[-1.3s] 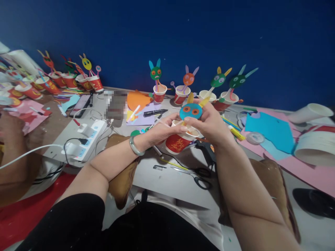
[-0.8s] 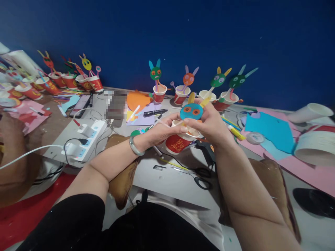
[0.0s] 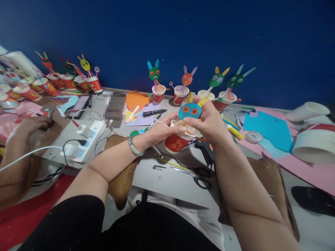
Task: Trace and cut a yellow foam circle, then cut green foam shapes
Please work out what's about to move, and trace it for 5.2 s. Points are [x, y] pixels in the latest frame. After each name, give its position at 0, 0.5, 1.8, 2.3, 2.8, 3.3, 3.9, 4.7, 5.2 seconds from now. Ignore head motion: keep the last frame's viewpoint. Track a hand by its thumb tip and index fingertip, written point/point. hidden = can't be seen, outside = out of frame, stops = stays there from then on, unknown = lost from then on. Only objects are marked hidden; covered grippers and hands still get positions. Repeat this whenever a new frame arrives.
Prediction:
right hand: [180, 119]/[187, 99] [181, 118]/[188, 98] [180, 119]/[188, 98] [179, 119]/[188, 98] [184, 118]/[190, 99] [184, 119]/[189, 99] [181, 118]/[188, 100] [184, 117]/[192, 118] [184, 117]/[192, 120]

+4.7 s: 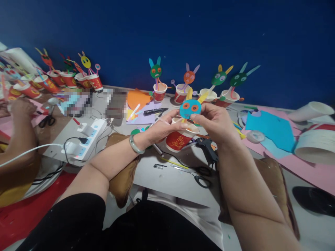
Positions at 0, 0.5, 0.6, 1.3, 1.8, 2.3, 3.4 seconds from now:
red paper cup with blue bunny face and yellow ears: [181, 132] [181, 132] [181, 132] [176, 119] [171, 110] [176, 110] [169, 119]
left hand: [191, 124]/[190, 115] [190, 123]/[191, 114] [190, 124]/[191, 114] [181, 108]/[181, 106] [173, 103]/[176, 95] [178, 112]/[181, 101] [164, 98]/[159, 93]
right hand: [187, 116]/[194, 117] [186, 116]/[194, 118] [186, 116]/[193, 117] [202, 98]/[200, 104] [175, 127]/[179, 107] [167, 126]/[171, 110] [165, 133]/[168, 120]

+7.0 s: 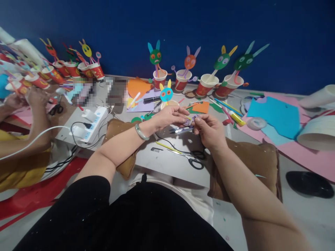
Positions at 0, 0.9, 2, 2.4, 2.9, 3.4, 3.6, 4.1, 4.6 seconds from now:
small purple round cutout: [193, 122] [192, 124] [192, 122] [190, 123] [190, 123] [190, 123] [188, 125] [186, 127] [186, 127]
left hand: [190, 121]/[188, 115] [181, 123]/[187, 118] [187, 123]/[187, 122] [185, 124]/[186, 123] [180, 125]/[187, 123] [180, 121]/[186, 124] [184, 120]/[185, 127] [184, 126]/[183, 128] [186, 126]/[183, 128]
right hand: [193, 117]/[196, 120] [193, 126]/[191, 122] [192, 119]/[195, 125] [190, 120]/[194, 125] [189, 122]/[193, 125] [188, 121]/[192, 125] [187, 124]/[188, 125] [188, 127]/[185, 126] [249, 106]/[253, 120]

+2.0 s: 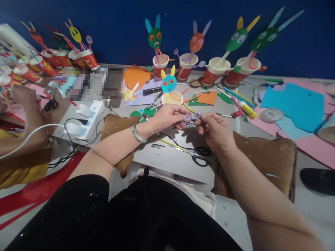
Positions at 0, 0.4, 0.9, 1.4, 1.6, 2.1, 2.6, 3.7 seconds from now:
black hot glue gun: [214, 119] [214, 119] [214, 119] [214, 119] [214, 119] [214, 119] [214, 119] [207, 122]
small purple round cutout: [197, 116] [195, 117] [195, 117] [194, 117] [193, 119] [189, 122] stops
small purple round cutout: [188, 119] [187, 119] [185, 119] [184, 121] [183, 123] hidden hidden hidden
left hand: [191, 117]/[192, 116] [189, 118]/[190, 117] [183, 119]/[191, 117] [183, 115]/[190, 118] [188, 114]/[189, 121] [187, 120]/[186, 122] [189, 120]/[186, 123] [190, 123]/[186, 125]
right hand: [197, 113]/[200, 119] [195, 114]/[199, 119] [193, 116]/[198, 118] [193, 115]/[197, 119] [192, 118]/[193, 119] [192, 122]/[189, 120] [273, 96]/[273, 113] [205, 130]/[209, 127]

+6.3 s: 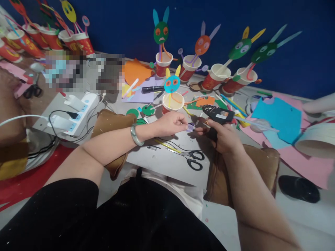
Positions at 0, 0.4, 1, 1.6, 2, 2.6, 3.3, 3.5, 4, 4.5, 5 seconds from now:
black hot glue gun: [218, 116] [227, 119] [209, 131] [209, 131] [210, 131] [211, 131] [211, 131] [211, 131] [215, 122] [206, 138] [206, 135]
small purple round cutout: [191, 128] [189, 118] [186, 113] [187, 113] [187, 113] [188, 112] [188, 113] [188, 113] [190, 105] [191, 121] [191, 117]
left hand: [189, 127]/[185, 128] [189, 117]/[184, 119] [187, 112]/[183, 117] [187, 113]/[184, 117] [193, 113]/[183, 116] [192, 113]/[184, 116] [192, 113]/[184, 117] [193, 113]/[184, 117] [188, 103]/[180, 109] [191, 114]/[184, 119] [192, 116]/[185, 121]
right hand: [204, 118]/[204, 121] [210, 120]/[208, 123] [196, 133]/[197, 136] [196, 133]/[199, 142] [196, 133]/[200, 142] [197, 133]/[201, 142] [197, 134]/[201, 142] [197, 133]/[202, 142] [211, 131]/[219, 124] [203, 127]/[205, 121] [190, 112]/[194, 115]

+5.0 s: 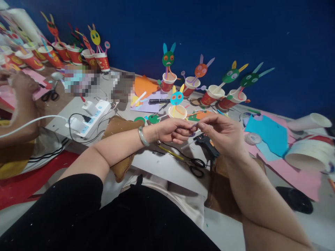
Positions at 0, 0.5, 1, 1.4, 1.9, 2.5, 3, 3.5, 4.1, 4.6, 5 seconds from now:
red paper cup with blue bunny face and yellow ears: [177, 110] [177, 110] [177, 110] [177, 110] [177, 110] [177, 110] [178, 98] [180, 98] stops
small purple round cutout: [195, 126] [194, 124] [199, 118] [199, 114] [195, 114] [193, 114] [192, 115] [193, 111] [192, 114] stops
left hand: [195, 126]/[190, 129] [192, 125]/[187, 126] [192, 120]/[189, 126] [187, 111]/[188, 114] [188, 121]/[187, 116] [187, 116]/[187, 116] stops
right hand: [195, 121]/[198, 125] [194, 123]/[194, 123] [199, 117]/[203, 119] [197, 112]/[203, 114] [191, 113]/[196, 118] [188, 115]/[193, 118] [188, 116]/[193, 118] [187, 118]/[198, 109] [188, 116]/[200, 106] stops

